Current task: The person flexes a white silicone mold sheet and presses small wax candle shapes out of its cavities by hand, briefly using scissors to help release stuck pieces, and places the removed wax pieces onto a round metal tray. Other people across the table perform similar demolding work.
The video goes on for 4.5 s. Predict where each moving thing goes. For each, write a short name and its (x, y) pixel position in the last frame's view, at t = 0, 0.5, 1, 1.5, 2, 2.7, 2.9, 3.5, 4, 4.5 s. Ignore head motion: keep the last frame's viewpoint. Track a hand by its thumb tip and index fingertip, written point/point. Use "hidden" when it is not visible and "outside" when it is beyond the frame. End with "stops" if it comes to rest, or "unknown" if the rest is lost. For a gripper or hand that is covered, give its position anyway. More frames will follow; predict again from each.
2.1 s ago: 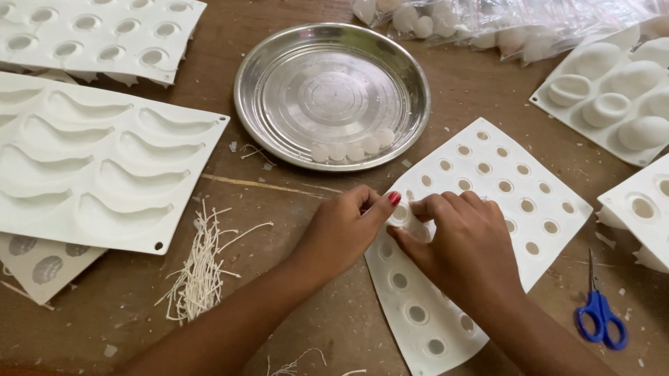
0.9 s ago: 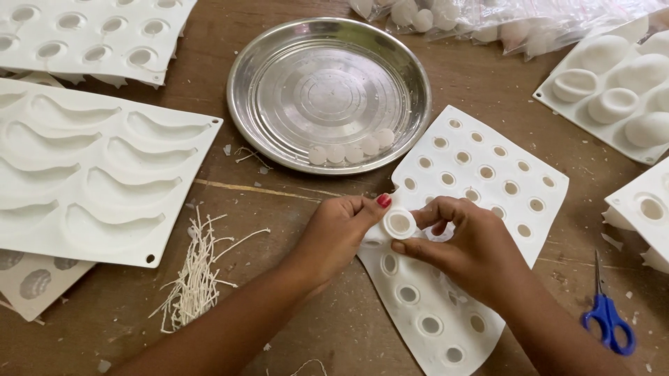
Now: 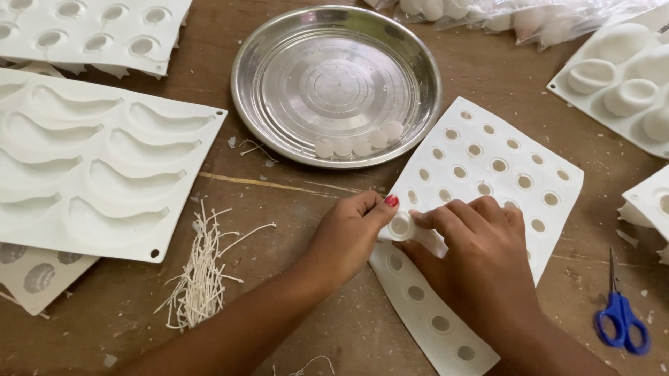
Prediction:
white silicone mold sheet with small round cavities: (468, 230) (466, 228) (462, 227) (461, 222) (459, 224) (459, 225) (459, 225) (459, 232) (447, 241) (443, 241)
small white wax ball: (399, 226) (402, 225) (399, 222) (399, 221) (396, 225) (400, 223) (397, 225) (413, 229) (424, 110) (403, 122)
left hand: (393, 204)/(394, 227) (390, 206)/(398, 225) (388, 194)/(397, 221) (388, 193)/(396, 217) (392, 198)/(388, 221) (393, 201)/(391, 222) (395, 200)/(389, 222) (390, 203)/(381, 221) (380, 213)/(367, 222) (378, 214)/(365, 221)
right hand: (403, 250)/(422, 223) (408, 252)/(423, 225) (406, 247)/(421, 219) (405, 244)/(416, 224) (387, 251)/(413, 221) (397, 235)/(407, 220) (389, 242)/(411, 218) (417, 243)/(415, 214) (425, 122)/(432, 106) (413, 118)/(409, 110)

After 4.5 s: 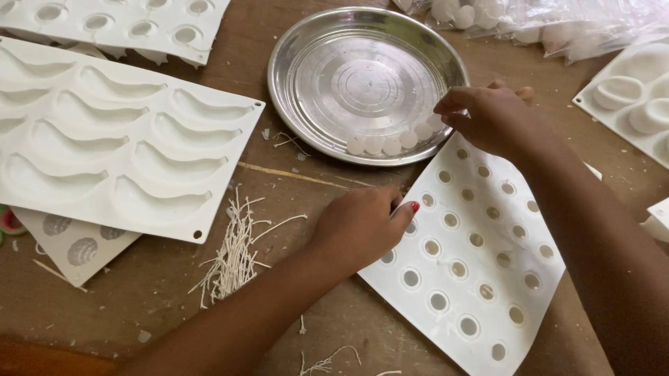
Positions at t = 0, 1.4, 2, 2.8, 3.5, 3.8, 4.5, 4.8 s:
white silicone mold sheet with small round cavities: (476, 238) (477, 239) (493, 235) (497, 229) (495, 227) stops
small white wax ball: (432, 248) (432, 248) (442, 245) (457, 241) (456, 241) (458, 242) (457, 248) (452, 252)
left hand: (412, 209)/(395, 215) (413, 210)/(393, 217) (438, 240)/(414, 207) (452, 229)/(430, 239) (442, 224)/(440, 233) (443, 223)/(443, 232) (447, 225)/(451, 245) (449, 228)/(450, 246)
right hand: (443, 118)/(439, 111) (468, 111)/(452, 108) (442, 279)/(462, 244) (450, 264)/(481, 247) (453, 264)/(476, 241) (458, 264)/(473, 245) (464, 277)/(476, 248) (459, 276)/(476, 249)

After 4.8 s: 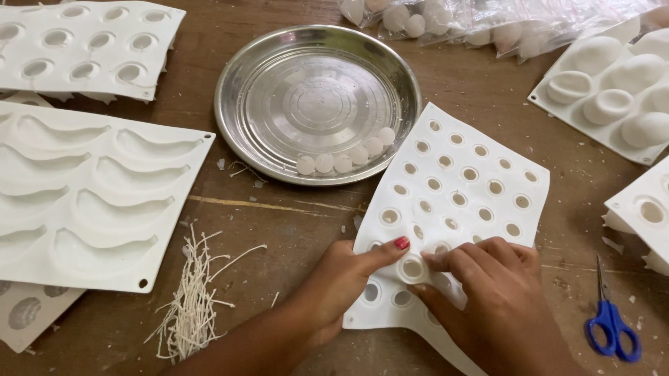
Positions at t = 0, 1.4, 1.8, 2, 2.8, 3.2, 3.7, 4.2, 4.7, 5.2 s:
small white wax ball: (412, 268) (414, 267) (411, 265) (410, 262) (404, 260) (408, 270) (417, 260) (414, 256) (410, 254) (415, 266)
left hand: (402, 246)/(410, 262) (406, 244)/(415, 254) (401, 239)/(408, 249) (398, 238)/(406, 247) (395, 232)/(403, 244) (402, 238)/(408, 247) (402, 234)/(408, 250) (393, 234)/(405, 250) (396, 232)/(400, 250) (402, 244)/(399, 258)
right hand: (422, 293)/(436, 263) (429, 294)/(428, 259) (424, 289)/(424, 253) (425, 281)/(426, 247) (418, 289)/(424, 249) (396, 304)/(426, 264) (407, 289)/(428, 258) (407, 283)/(425, 249) (409, 281)/(420, 251) (412, 278)/(425, 263)

